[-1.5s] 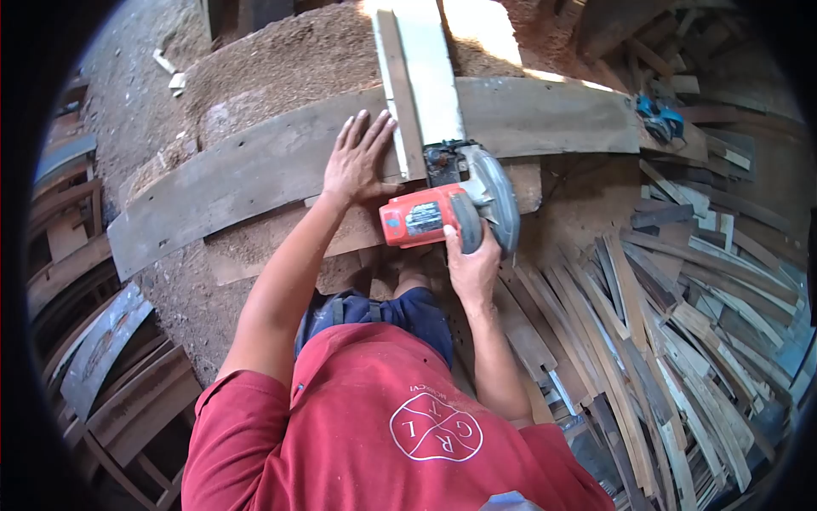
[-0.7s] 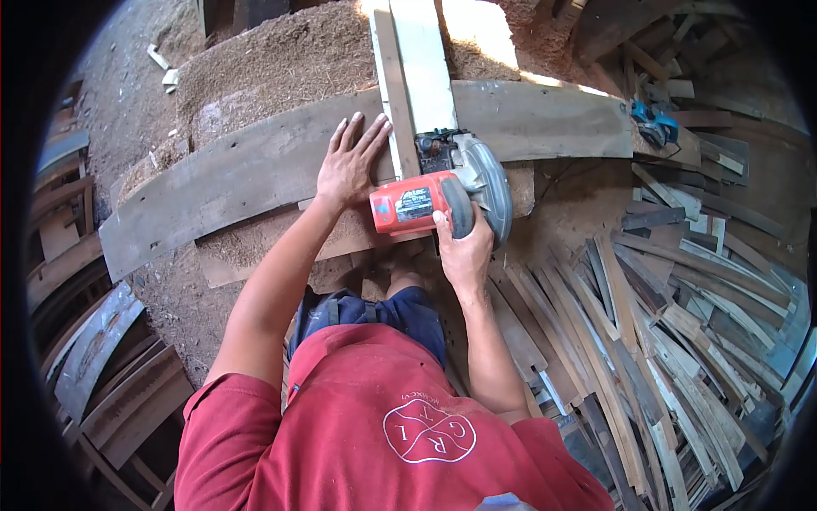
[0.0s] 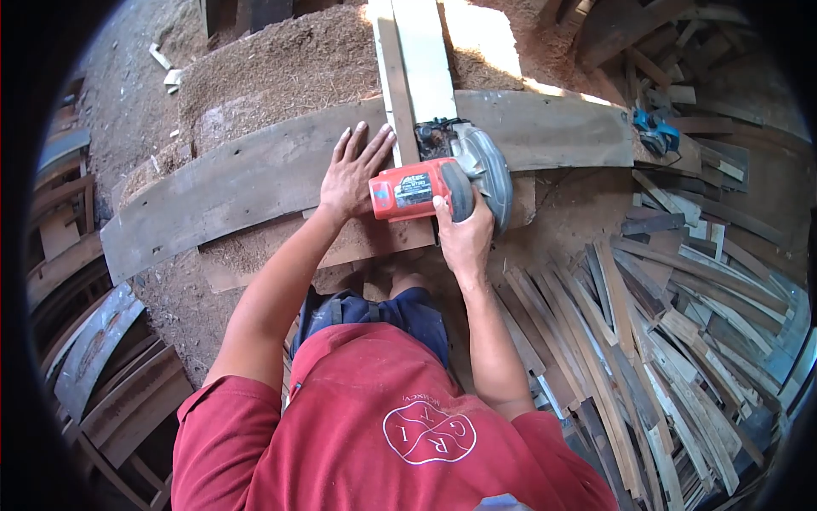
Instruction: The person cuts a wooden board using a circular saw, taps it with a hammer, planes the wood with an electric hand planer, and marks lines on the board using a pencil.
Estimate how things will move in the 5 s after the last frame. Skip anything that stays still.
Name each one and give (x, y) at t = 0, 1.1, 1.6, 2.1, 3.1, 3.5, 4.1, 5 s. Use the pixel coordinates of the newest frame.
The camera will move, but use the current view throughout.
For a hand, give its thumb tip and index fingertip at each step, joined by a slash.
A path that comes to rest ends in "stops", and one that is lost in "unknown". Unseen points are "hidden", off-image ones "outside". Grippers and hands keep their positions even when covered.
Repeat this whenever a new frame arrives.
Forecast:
red circular saw: (443, 183) (438, 125) (437, 107) (441, 99) (567, 267) (534, 255) hidden hidden
short grey board offcut: (551, 128) (551, 128) (551, 128) (551, 128) (551, 128) (551, 128) (551, 128) (693, 97)
left hand: (389, 181)/(390, 133) (393, 203)/(393, 145) (394, 201)/(386, 143) (395, 202)/(391, 135) (409, 181)/(392, 141) (428, 158)/(392, 121) (434, 155)/(390, 122) (304, 231)/(283, 201)
right hand: (438, 196)/(455, 188) (432, 131)/(444, 122) (432, 111)/(443, 103) (438, 101)/(448, 94) (571, 265)/(576, 265) (532, 246)/(538, 254) (495, 222)/(498, 223) (703, 143)/(693, 138)

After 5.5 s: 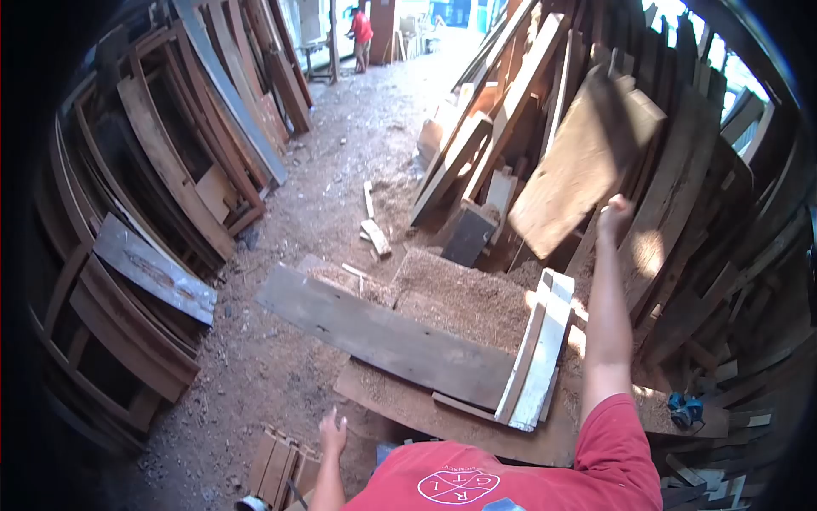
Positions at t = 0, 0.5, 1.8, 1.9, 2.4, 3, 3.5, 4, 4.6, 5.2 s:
long grey wooden board: (383, 337) (383, 337) (383, 337) (383, 337) (383, 337) (428, 361) (454, 368) (442, 378) (440, 384) (412, 365)
white wooden saw guide: (536, 350) (541, 346) (322, 381) (329, 429) outside hidden hidden hidden hidden hidden
left hand: (346, 420)/(333, 407) (347, 457)/(341, 460) (349, 494)/(325, 467) (381, 502)/(348, 483) outside outside outside (422, 488)/(411, 477) (439, 436)/(442, 415) (376, 392)/(383, 372)
right hand: (613, 196)/(615, 200) (496, 389)/(519, 377) (341, 436)/(359, 396) (342, 468)/(362, 435) outside (532, 420)/(532, 417) (563, 410)/(567, 403) (542, 408)/(540, 407) (549, 425)/(546, 421) (558, 414)/(555, 414)

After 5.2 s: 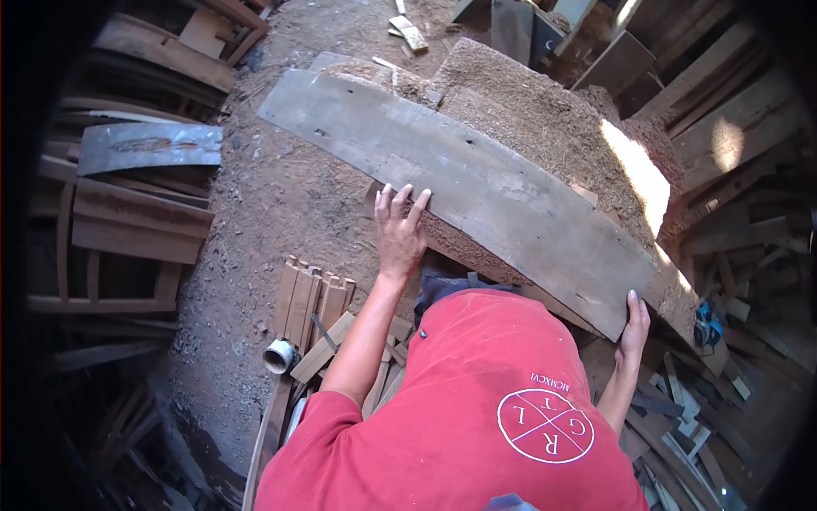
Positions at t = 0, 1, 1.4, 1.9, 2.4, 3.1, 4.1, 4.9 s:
long grey wooden board: (470, 185) (524, 196) (519, 208) (470, 164) (457, 160) (473, 189) (547, 258) (474, 201)
left hand: (417, 219)/(428, 192) (372, 143)/(383, 136) (387, 144)/(399, 146) (395, 148)/(391, 138) (401, 154)/(408, 149) (419, 83)/(418, 88) (353, 162)/(381, 154) (373, 157)/(397, 157)
right hand: (632, 292)/(624, 288) (698, 344)/(688, 338) (677, 357)/(673, 354) (670, 339)/(657, 347) (633, 326)/(635, 333) (658, 354)/(685, 354) (675, 363)/(699, 362) (650, 346)/(635, 330)

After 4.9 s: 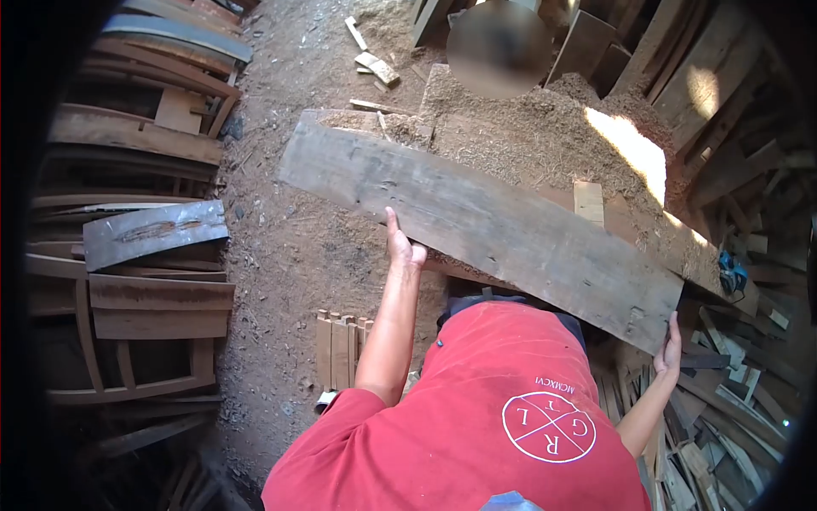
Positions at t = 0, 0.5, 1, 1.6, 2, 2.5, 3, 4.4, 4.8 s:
long grey wooden board: (492, 227) (474, 226) (467, 229) (468, 228) (470, 226) (469, 227) (469, 223) (486, 244) (471, 238)
left hand: (385, 207)/(407, 200) (392, 201)/(354, 202) (392, 176)/(381, 154) (385, 172)/(373, 152) (381, 170)/(367, 150) (357, 173)/(334, 162) (316, 198)/(353, 181) (457, 246)/(434, 226) (455, 207)/(449, 185)
right hand: (682, 315)/(665, 303) (644, 301)/(635, 305) (643, 310)/(634, 316) (656, 314)/(646, 318) (665, 315)/(659, 313) (669, 318)/(663, 316) (713, 344)/(707, 320) (655, 271)/(666, 269) (612, 241)/(617, 234)

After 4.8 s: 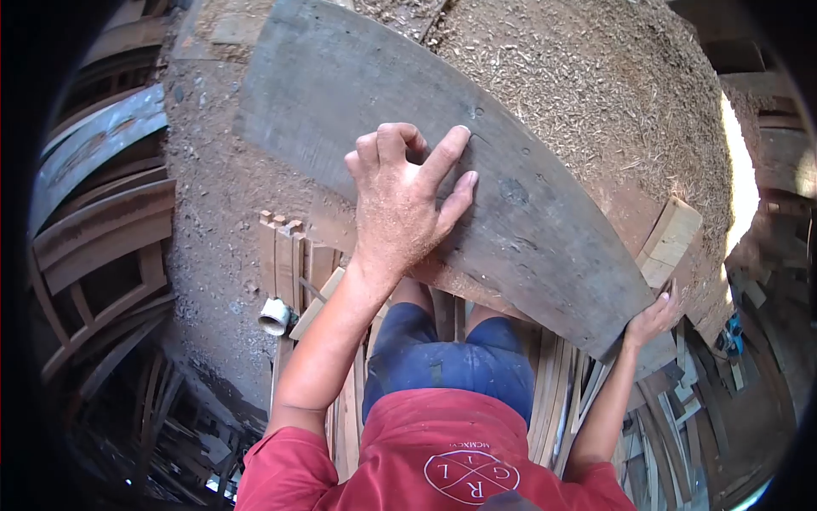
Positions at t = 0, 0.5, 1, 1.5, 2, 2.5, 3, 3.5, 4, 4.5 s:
long grey wooden board: (472, 179) (470, 192) (464, 204) (460, 198) (506, 186) (469, 194) (414, 151) (487, 222) stops
wooden-handled hammer: hidden hidden hidden hidden hidden (393, 302) (393, 302) (393, 302) (388, 299) (355, 280)
left hand: (463, 179)/(464, 131) (464, 180)/(472, 112) (463, 171)/(480, 117) (459, 168)/(478, 120) (470, 159)/(478, 126) (493, 117)/(497, 100) (509, 121)/(513, 87) (403, 313)/(397, 311) (399, 307)/(396, 305) (406, 351)/(397, 349)
right hand: (667, 294)/(674, 280) (666, 295)/(673, 279) (666, 295)/(673, 280) (666, 295)/(673, 280) (669, 293)/(679, 282) (517, 193)/(556, 134) (494, 196)/(541, 135) (479, 188)/(523, 125) (494, 181)/(523, 131) (386, 340)/(388, 272)

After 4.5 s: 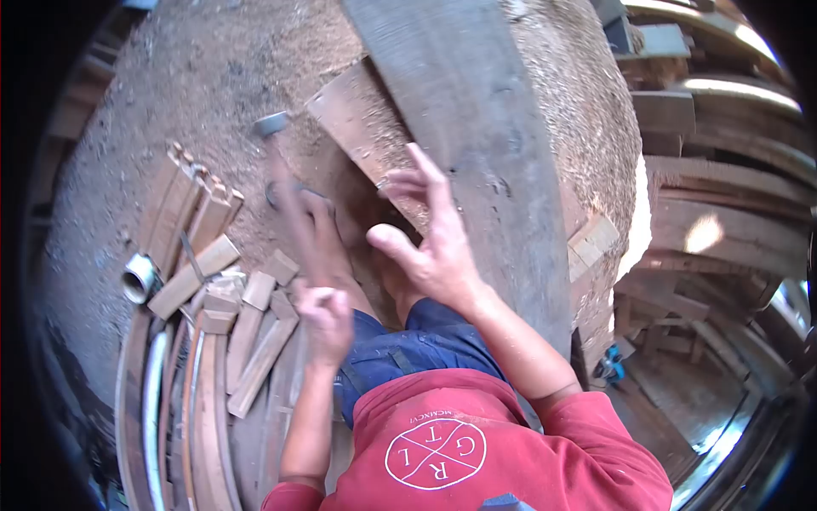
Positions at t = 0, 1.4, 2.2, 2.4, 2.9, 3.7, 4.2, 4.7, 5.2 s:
wooden-handled hammer: (291, 204) (561, 155) (537, 142) (522, 147) (509, 184) (358, 205) (283, 221) stops
left hand: (337, 297)/(328, 292) (491, 103)/(486, 62) (490, 106)/(490, 63) (489, 104)/(489, 60) (490, 100)/(486, 57) (489, 104)/(487, 55) (487, 110)/(482, 60) (491, 121)/(480, 78) (494, 122)/(484, 84)
right hand: (374, 231)/(418, 146) (571, 156)/(595, 123) (557, 137)/(575, 100) (547, 136)/(564, 97) (531, 188)/(545, 164) (415, 311)/(410, 300) outside/(476, 1) (472, 3)/(476, 5) outside/(474, 3)

